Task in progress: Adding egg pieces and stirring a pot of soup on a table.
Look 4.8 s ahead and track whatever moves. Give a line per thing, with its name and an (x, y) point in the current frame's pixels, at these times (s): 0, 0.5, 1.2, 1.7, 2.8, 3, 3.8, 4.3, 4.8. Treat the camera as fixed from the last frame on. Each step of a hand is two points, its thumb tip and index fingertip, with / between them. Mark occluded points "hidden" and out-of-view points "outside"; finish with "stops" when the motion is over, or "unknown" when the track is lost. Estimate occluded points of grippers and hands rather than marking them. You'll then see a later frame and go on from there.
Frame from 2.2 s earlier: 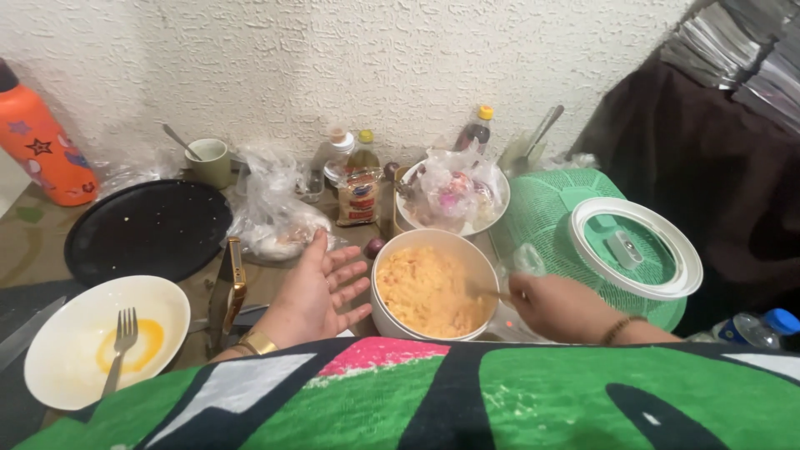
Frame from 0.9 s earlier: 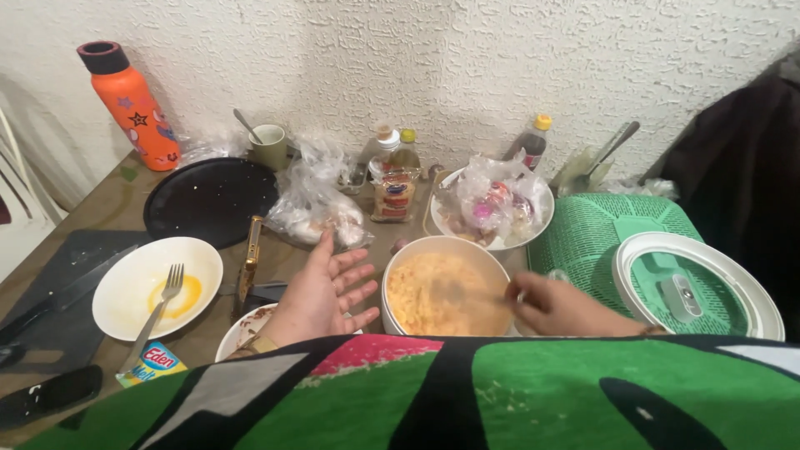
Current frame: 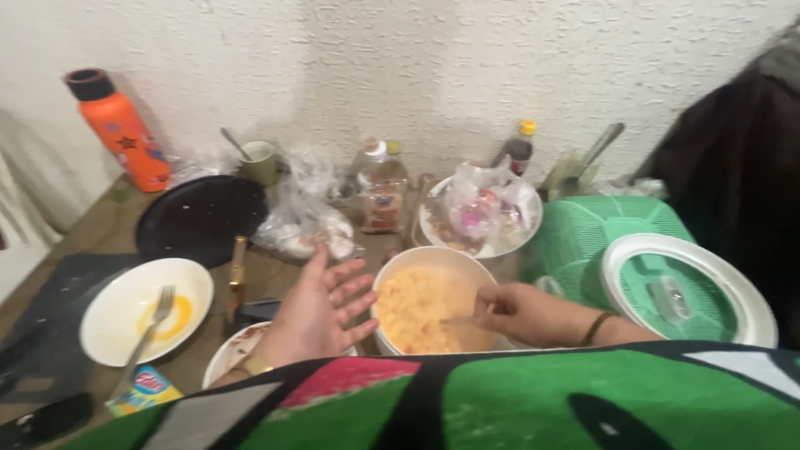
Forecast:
metal spoon: (465, 320) (445, 308) (473, 344) (469, 317) (476, 311) (445, 339) (446, 349) (463, 344) (444, 335)
left hand: (321, 246)/(365, 264) (344, 246)/(385, 266) (317, 243)/(359, 260) (302, 241)/(348, 259) (298, 231)/(348, 254) (300, 232)/(348, 255) (313, 238)/(360, 263) stops
right hand: (486, 319)/(487, 319) (473, 308)/(468, 302) (490, 346)/(490, 346) (487, 321)/(489, 319) (501, 315)/(510, 318) (467, 329)/(475, 330) (466, 356)/(463, 361) (482, 344)/(484, 341) (460, 346)/(467, 351)

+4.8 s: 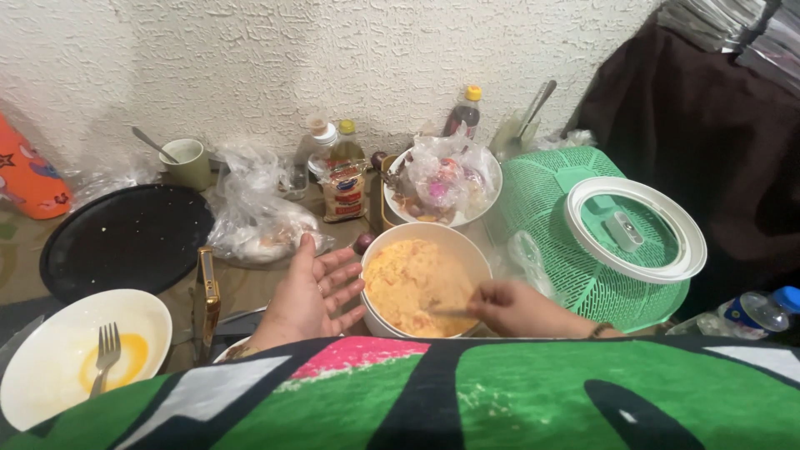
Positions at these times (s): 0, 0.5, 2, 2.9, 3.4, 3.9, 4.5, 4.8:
metal spoon: (451, 310) (454, 311) (443, 276) (450, 265) (462, 284) (464, 326) (486, 320) (451, 277)
left hand: (307, 239)/(354, 255) (300, 239)/(346, 253) (293, 239)/(342, 254) (291, 242)/(338, 257) stops
right hand: (470, 316)/(475, 319) (474, 313)/(475, 318) (473, 278)/(454, 269) (495, 274)/(488, 276) (504, 291)/(495, 287) (474, 327)/(480, 323) (485, 319)/(494, 312) (483, 294)/(486, 292)

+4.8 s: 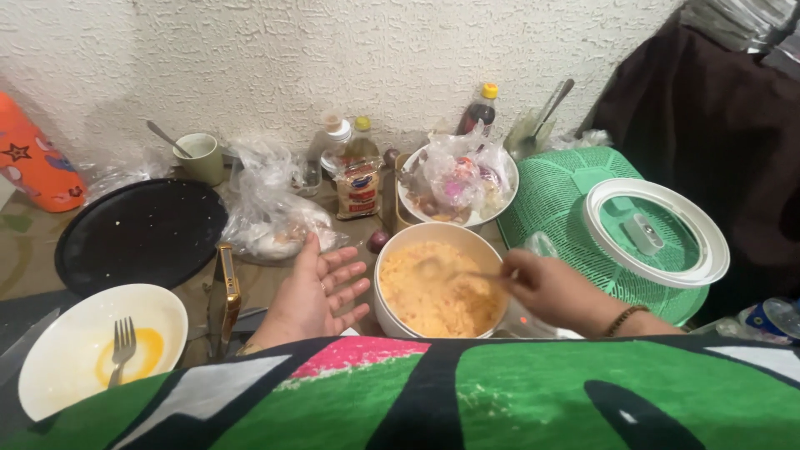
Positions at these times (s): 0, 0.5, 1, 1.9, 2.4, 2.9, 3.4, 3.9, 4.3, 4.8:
metal spoon: (465, 273) (481, 276) (476, 307) (496, 309) (489, 304) (477, 290) (489, 288) (491, 259) (469, 282) (482, 276)
right hand: (497, 290)/(500, 289) (511, 285)/(511, 284) (498, 308)/(500, 313) (520, 307)/(510, 301) (508, 309)/(506, 304) (503, 301)/(504, 297) (508, 291)/(508, 287) (512, 267)/(519, 264) (503, 286)/(503, 283) (510, 278)/(501, 274)

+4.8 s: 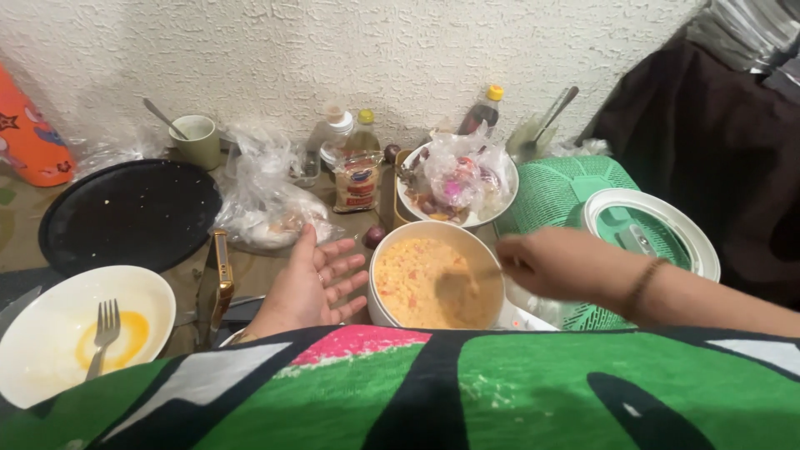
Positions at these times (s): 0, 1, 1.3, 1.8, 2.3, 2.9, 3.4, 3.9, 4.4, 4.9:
metal spoon: (479, 274) (487, 295) (473, 298) (471, 322) (462, 261) (452, 234) (467, 224) (466, 253) (446, 259) (467, 259)
left hand: (307, 228)/(354, 245) (312, 224)/(363, 244) (322, 222)/(367, 243) (320, 219)/(367, 240) (308, 239)/(353, 252) (314, 278)/(355, 281) (332, 270)/(370, 271) (327, 244)/(371, 258) (315, 239)/(362, 259) (301, 232)/(349, 254)
right hand: (507, 276)/(498, 272) (511, 302)/(521, 300) (489, 307)/(498, 314) (484, 324)/(496, 327) (495, 262)/(495, 260) (471, 236)/(469, 234) (488, 222)/(492, 219) (498, 261)/(498, 258) (479, 271)/(482, 263) (499, 268)/(502, 265)

